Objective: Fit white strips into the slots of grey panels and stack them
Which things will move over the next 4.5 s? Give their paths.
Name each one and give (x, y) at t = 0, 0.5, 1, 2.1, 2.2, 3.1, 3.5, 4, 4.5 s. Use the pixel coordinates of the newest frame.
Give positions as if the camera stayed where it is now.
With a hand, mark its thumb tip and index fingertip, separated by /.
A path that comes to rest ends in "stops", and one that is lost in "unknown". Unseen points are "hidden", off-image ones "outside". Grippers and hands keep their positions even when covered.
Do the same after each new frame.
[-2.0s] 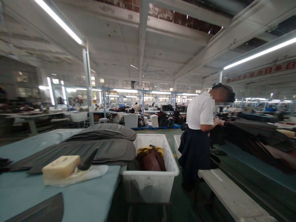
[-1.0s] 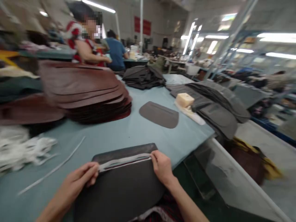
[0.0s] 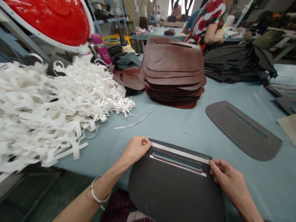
grey slotted panel with brown reverse: (176, 185) (175, 183) (170, 182) (170, 184) (171, 183) (159, 168) (158, 171) (155, 171) (155, 176)
white strip: (180, 153) (179, 152) (173, 150) (172, 150) (173, 149) (169, 141) (179, 151) (169, 143) (172, 148)
left hand: (151, 143)/(148, 147) (151, 141)/(148, 146) (153, 141)/(147, 146) (150, 145)/(154, 134) (149, 143)/(153, 133) (152, 137)/(156, 133) (153, 134)/(158, 127) (152, 135)/(158, 128) (153, 135)/(160, 131)
right hand: (209, 161)/(210, 167) (208, 159)/(210, 165) (211, 161)/(210, 165) (193, 165)/(186, 153) (192, 164)/(186, 152) (175, 141)/(177, 146) (157, 132)/(155, 129) (184, 159)/(179, 151) (190, 174)/(187, 161)

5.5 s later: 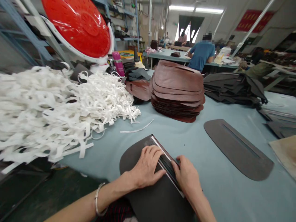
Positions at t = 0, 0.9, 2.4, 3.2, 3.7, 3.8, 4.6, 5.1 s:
grey slotted panel with brown reverse: (153, 185) (183, 150) (176, 149) (176, 149) (173, 147) (173, 148) stops
white strip: (167, 157) (184, 168) (169, 166) stops
white strip: (138, 130) (142, 128) (170, 163) (170, 163) (169, 162) (171, 163) (170, 163) (168, 158)
left hand: (165, 172)/(166, 155) (140, 131)/(140, 126) (149, 150)/(149, 153) (147, 150)/(147, 152) (149, 154)/(153, 152) (146, 157)/(154, 152) (153, 167)/(165, 159) (157, 155)/(161, 149)
right hand: (175, 160)/(176, 162) (176, 161)/(171, 168) (193, 174)/(193, 178) (193, 175)/(194, 181) (196, 176)/(196, 180) (197, 177)/(196, 181) (197, 177)/(196, 179) (184, 167)/(179, 166)

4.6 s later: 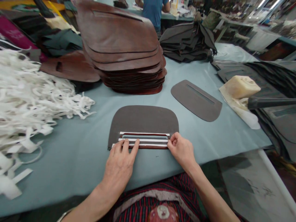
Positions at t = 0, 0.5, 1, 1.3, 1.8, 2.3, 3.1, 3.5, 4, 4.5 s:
grey slotted panel with brown reverse: (144, 125) (145, 124) (144, 125) (145, 127) (144, 128) (145, 129) (147, 130) stops
white strip: (144, 145) (144, 145) (144, 145) (144, 145) (144, 145) (144, 145) (144, 145) (144, 145) (150, 151) (139, 145)
white strip: (146, 141) (142, 137) (139, 137) (128, 134) (139, 140) (158, 146) (145, 141) (147, 144) (144, 142) (144, 142)
left hand: (128, 153)/(138, 140) (129, 141)/(132, 132) (124, 141)/(124, 134) (123, 141)/(122, 136) (122, 141)/(125, 130) (122, 140)/(125, 130) (126, 141)/(131, 132) (136, 148)/(137, 134) (143, 158)/(147, 146) (163, 163)/(167, 158)
right hand: (172, 141)/(171, 142) (158, 139)/(154, 140) (155, 136)/(157, 138) (135, 131)/(135, 134) (154, 149)/(149, 142) (138, 138)/(132, 135) (168, 155)/(160, 150) (168, 155)/(161, 151) (182, 153)/(175, 153) (173, 164)/(172, 161)

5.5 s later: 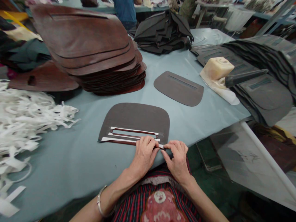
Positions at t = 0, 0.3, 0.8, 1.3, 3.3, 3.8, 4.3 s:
grey slotted panel with brown reverse: (136, 124) (136, 124) (141, 125) (145, 127) (154, 106) (101, 89) (46, 71)
white strip: (131, 141) (130, 141) (119, 144) (109, 143) hidden hidden hidden
left hand: (158, 148)/(158, 148) (157, 147)/(158, 148) (155, 145)/(158, 144) (113, 160)/(111, 145) (81, 105)/(88, 107) unknown
right hand: (164, 150)/(165, 149) (164, 150)/(164, 151) (159, 147)/(164, 147) (140, 149)/(134, 143) unknown

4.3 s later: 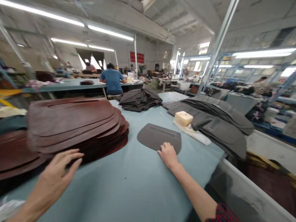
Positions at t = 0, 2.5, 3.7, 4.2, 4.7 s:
grey slotted panel: (159, 138) outside hidden outside outside
left hand: (80, 163)/(82, 157) outside unknown
right hand: (159, 149)/(161, 147) (152, 211)/(149, 195) unknown

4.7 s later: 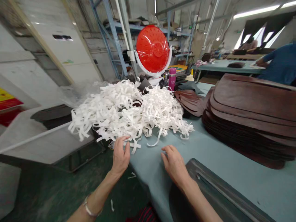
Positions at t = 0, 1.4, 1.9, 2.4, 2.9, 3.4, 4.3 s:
white strip: hidden (174, 169) outside outside (238, 217) (234, 213) (235, 213)
left hand: (129, 143)/(130, 137) (133, 139)/(134, 131) (202, 202)/(194, 197) (199, 204)/(192, 206) (203, 181)/(193, 178) (201, 178)/(191, 178) (204, 179)/(191, 177)
right hand: (163, 154)/(161, 152) (186, 188)/(192, 197) outside outside outside outside outside

